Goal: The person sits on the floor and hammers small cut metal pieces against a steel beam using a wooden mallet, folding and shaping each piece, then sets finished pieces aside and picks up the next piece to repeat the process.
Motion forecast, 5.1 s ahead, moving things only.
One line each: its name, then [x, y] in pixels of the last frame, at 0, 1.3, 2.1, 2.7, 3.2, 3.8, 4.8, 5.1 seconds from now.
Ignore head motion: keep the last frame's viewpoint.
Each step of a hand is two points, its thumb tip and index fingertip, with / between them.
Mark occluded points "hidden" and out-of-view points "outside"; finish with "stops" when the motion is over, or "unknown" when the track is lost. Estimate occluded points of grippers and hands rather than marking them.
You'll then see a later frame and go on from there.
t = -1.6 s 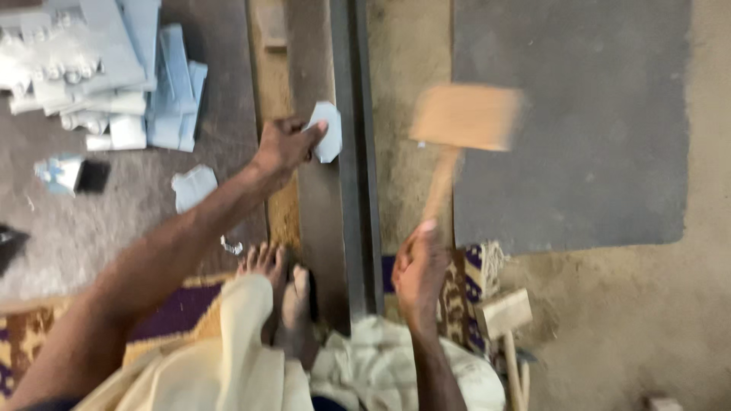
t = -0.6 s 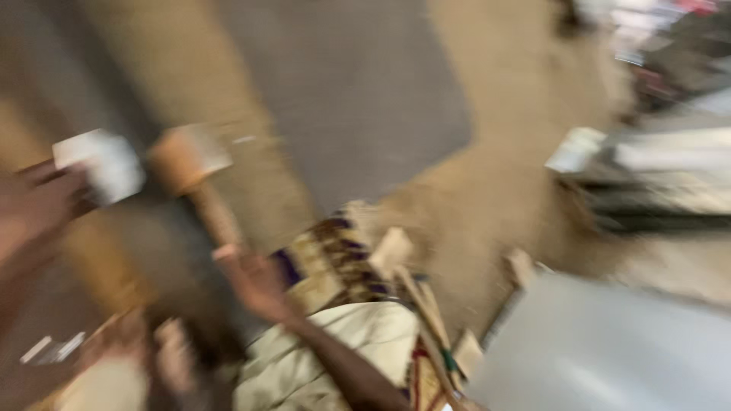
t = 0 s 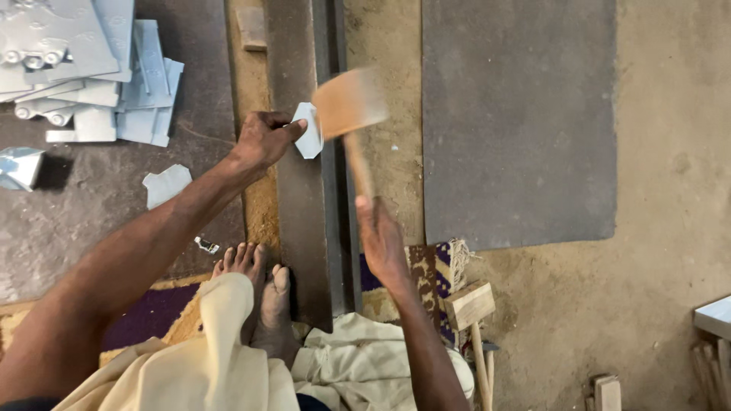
wooden mallet: [353, 123] [506, 181] [382, 177] [403, 285] [409, 281] [409, 281] [404, 254] [387, 220]
small cut sheet-metal piece: [307, 130] [308, 137] [309, 147] [342, 212] [368, 262] [353, 276] [317, 134] [312, 135]
left hand: [302, 123]/[301, 127] [311, 133]/[301, 147] [306, 148]/[295, 157] [442, 342]/[444, 323] [352, 263]/[356, 245] [377, 304]/[380, 287] [320, 150]/[322, 151] [306, 131]/[312, 136]
right hand: [373, 201]/[366, 209] [419, 230]/[394, 244] [374, 243]/[364, 261] [412, 302]/[404, 308] [385, 307]/[383, 300] [378, 310]/[381, 289] [384, 289]/[372, 300] [372, 273]/[364, 290]

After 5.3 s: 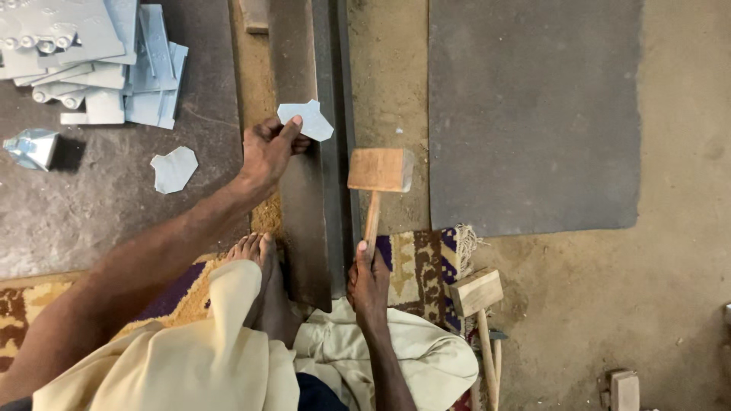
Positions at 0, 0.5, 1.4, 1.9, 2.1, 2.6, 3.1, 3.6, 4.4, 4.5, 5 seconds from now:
wooden mallet: [378, 185] [520, 175] [361, 145] [454, 161] [365, 158] [372, 185] [411, 146] [414, 100] [428, 133] [433, 137] [387, 123]
left hand: [297, 117]/[305, 123] [295, 121]/[303, 129] [295, 123]/[303, 134] [297, 123]/[302, 134] [297, 123]/[304, 131] [297, 119]/[297, 123] [296, 117]/[297, 139] stops
right hand: [365, 244]/[355, 262] [414, 234]/[388, 238] [388, 205]/[366, 227] [402, 209]/[384, 229] [366, 214]/[361, 243] [362, 243]/[354, 260] [399, 227]/[381, 238] [399, 192]/[382, 211] [399, 206]/[376, 220] [388, 207]/[368, 221] [379, 212]/[379, 210]

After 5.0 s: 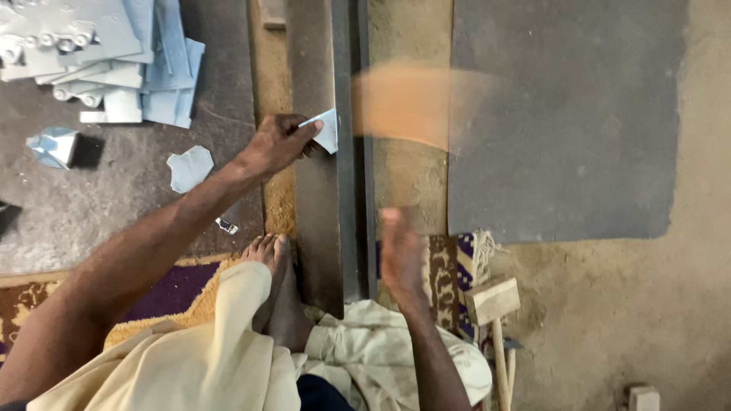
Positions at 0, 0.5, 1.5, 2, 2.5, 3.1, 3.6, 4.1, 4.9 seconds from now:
wooden mallet: [409, 128] [419, 138] [540, 167] [392, 152] [410, 193] [411, 194] [413, 192] [412, 192] [391, 191]
small cut sheet-metal piece: [324, 130] [325, 129] [321, 121] [319, 123] [37, 138] [24, 140] stops
small cut sheet-metal piece: [190, 168] [190, 168] [190, 168] [190, 168] [190, 168] [186, 163] [188, 163] [183, 163] [250, 205]
left hand: [319, 122]/[317, 139] [318, 125]/[316, 141] [317, 121]/[312, 132] [319, 125]/[317, 135] [61, 132]/[49, 140] [201, 180]/[153, 138] [201, 179]/[155, 138] [193, 179]/[157, 147] [209, 181]/[188, 154]
right hand: [398, 220]/[398, 215] [409, 206]/[386, 233] [428, 230]/[403, 237] [389, 218]/[377, 247] [386, 251]/[389, 269] [387, 254]/[392, 269] [388, 253]/[393, 269] [388, 252]/[391, 267] [245, 203]/[253, 196]

